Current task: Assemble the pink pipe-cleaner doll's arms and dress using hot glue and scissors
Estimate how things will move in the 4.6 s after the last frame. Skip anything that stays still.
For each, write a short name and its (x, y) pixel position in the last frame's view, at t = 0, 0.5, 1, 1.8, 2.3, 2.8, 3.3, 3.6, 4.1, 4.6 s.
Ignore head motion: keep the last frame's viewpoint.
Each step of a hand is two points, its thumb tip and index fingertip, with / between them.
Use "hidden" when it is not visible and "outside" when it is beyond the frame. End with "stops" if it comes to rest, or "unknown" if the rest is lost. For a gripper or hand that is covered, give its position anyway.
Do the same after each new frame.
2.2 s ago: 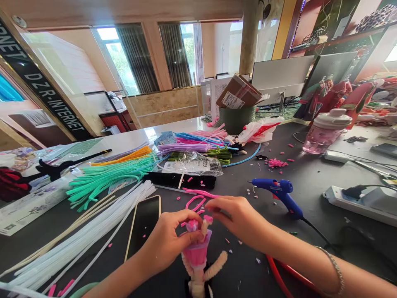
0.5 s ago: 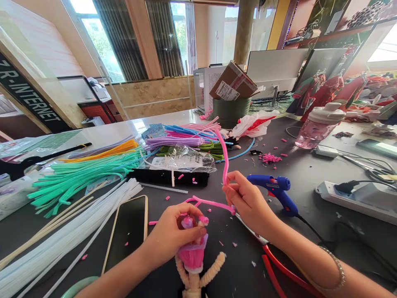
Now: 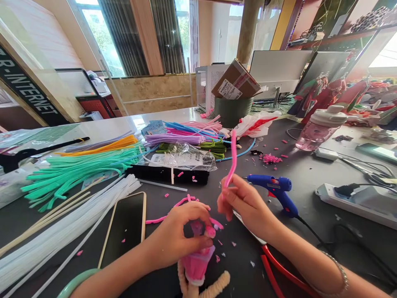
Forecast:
pipe-cleaner doll in pink dress: (197, 265) (177, 238) (179, 244) (193, 261) (194, 266) (192, 262) (190, 268) stops
blue hot glue gun: (278, 188) (278, 188) (278, 188) (273, 186) (275, 190) (262, 211) (244, 240) (244, 240) (243, 237) (247, 233)
bent pink pipe cleaner: (234, 161) (227, 155) (205, 202) stops
left hand: (213, 243)/(212, 235) (179, 218)/(171, 213) (184, 218)/(184, 215) (204, 234)/(203, 218) (206, 239)/(198, 230) (199, 237)/(184, 241) (196, 239)/(180, 246) stops
right hand: (223, 187)/(223, 193) (230, 188)/(229, 188) (225, 210)/(234, 216) (265, 197)/(264, 195) (264, 196)/(262, 199) unknown

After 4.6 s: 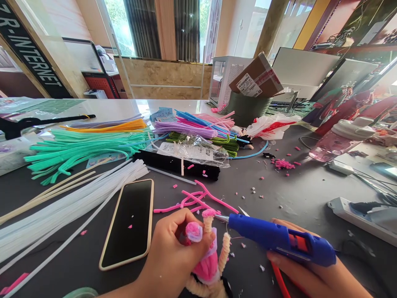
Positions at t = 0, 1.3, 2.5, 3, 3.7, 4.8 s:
pipe-cleaner doll in pink dress: (207, 266) (211, 263) (219, 272) (223, 270) stops
blue hot glue gun: (284, 241) (290, 238) (372, 209) (378, 221) (380, 224) (382, 244)
left hand: (214, 238)/(195, 243) (223, 233)/(215, 234) (221, 235)/(209, 236) (243, 200)/(239, 205) (264, 195)/(261, 187) (277, 200)/(280, 205)
right hand: (265, 249)/(280, 264) (270, 250)/(268, 247) (330, 208)/(318, 210) (331, 217)/(322, 220) (334, 222)/(321, 224) (336, 244)/(313, 248)

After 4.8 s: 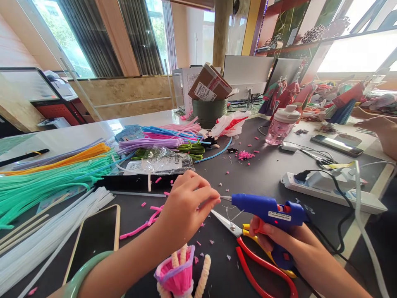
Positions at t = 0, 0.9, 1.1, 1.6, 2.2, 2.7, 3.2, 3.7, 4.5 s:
blue hot glue gun: (272, 212) (267, 213) (267, 213) (266, 213) (266, 213) (264, 213) (265, 215) (264, 215) (262, 218)
left hand: (216, 196)/(220, 199) (215, 197)/(218, 200) (215, 198)/(217, 201) (214, 199)/(217, 201) (204, 199)/(214, 202) (203, 202)/(216, 203) stops
right hand: (259, 221)/(253, 228) (257, 224)/(251, 228) (257, 224)/(251, 229) (256, 224)/(252, 229) (256, 222)/(252, 229) (255, 223)/(250, 230) (254, 225)/(249, 231) (253, 226)/(248, 230) (251, 230)/(248, 232)

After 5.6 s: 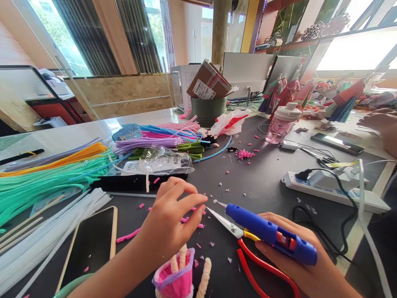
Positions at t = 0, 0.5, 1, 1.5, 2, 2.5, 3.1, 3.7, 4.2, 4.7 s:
blue hot glue gun: (273, 235) (255, 246) (252, 260) (249, 257) (247, 251) (249, 250) (248, 250) (282, 241) (286, 219) (273, 213)
tiny pearl bead: (215, 201) (206, 202) hidden hidden hidden hidden hidden (216, 201) (220, 198) (216, 202)
left hand: (199, 202)/(207, 203) (176, 193)/(181, 187) (182, 233)/(201, 230) (184, 226)/(203, 222) (189, 223)/(204, 219) (193, 230)/(214, 222) (194, 226)/(214, 217) (190, 224)/(206, 214) (183, 224)/(209, 212) (183, 217)/(210, 203)
right hand: (255, 241)/(254, 242) (255, 258)/(245, 234) (266, 291)/(251, 241) (271, 287)/(248, 239) (264, 271)/(244, 233) (262, 280)/(246, 232) (262, 282)/(245, 230) (261, 240)/(256, 233) (269, 232)/(256, 234) (264, 224)/(251, 239)

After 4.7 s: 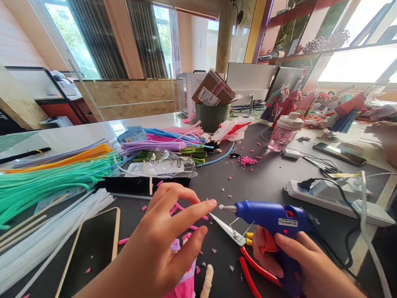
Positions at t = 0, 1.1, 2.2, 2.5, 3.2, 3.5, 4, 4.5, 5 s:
blue hot glue gun: (277, 221) (271, 217) (270, 217) (270, 217) (270, 216) (269, 217) stops
right hand: (269, 231)/(256, 246) (266, 227)/(257, 244) (264, 226)/(254, 247) (264, 225)/(253, 243) (263, 227)/(254, 242) stops

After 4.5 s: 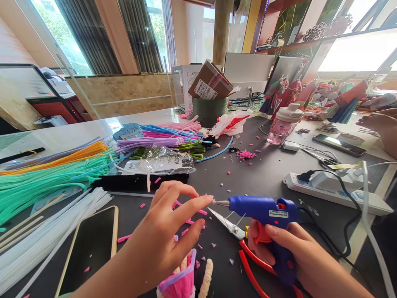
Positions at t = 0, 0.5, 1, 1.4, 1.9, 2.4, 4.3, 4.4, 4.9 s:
blue hot glue gun: (267, 213) (267, 213) (267, 213) (267, 213) (267, 213) (269, 211) outside outside (321, 205)
left hand: (192, 214)/(214, 201) (193, 215)/(214, 204) (192, 214)/(214, 201) (193, 214)/(213, 201) (194, 217)/(213, 208) (195, 218)/(212, 208) (293, 194)/(292, 187) (279, 187)/(277, 180) (226, 184)/(212, 200)
right hand: (259, 224)/(252, 239) (260, 222)/(252, 237) (259, 224)/(250, 238) (260, 224)/(251, 238) (260, 223)/(250, 234) (263, 221)/(253, 236) outside/(380, 205) outside/(374, 207) (307, 215)/(293, 219)

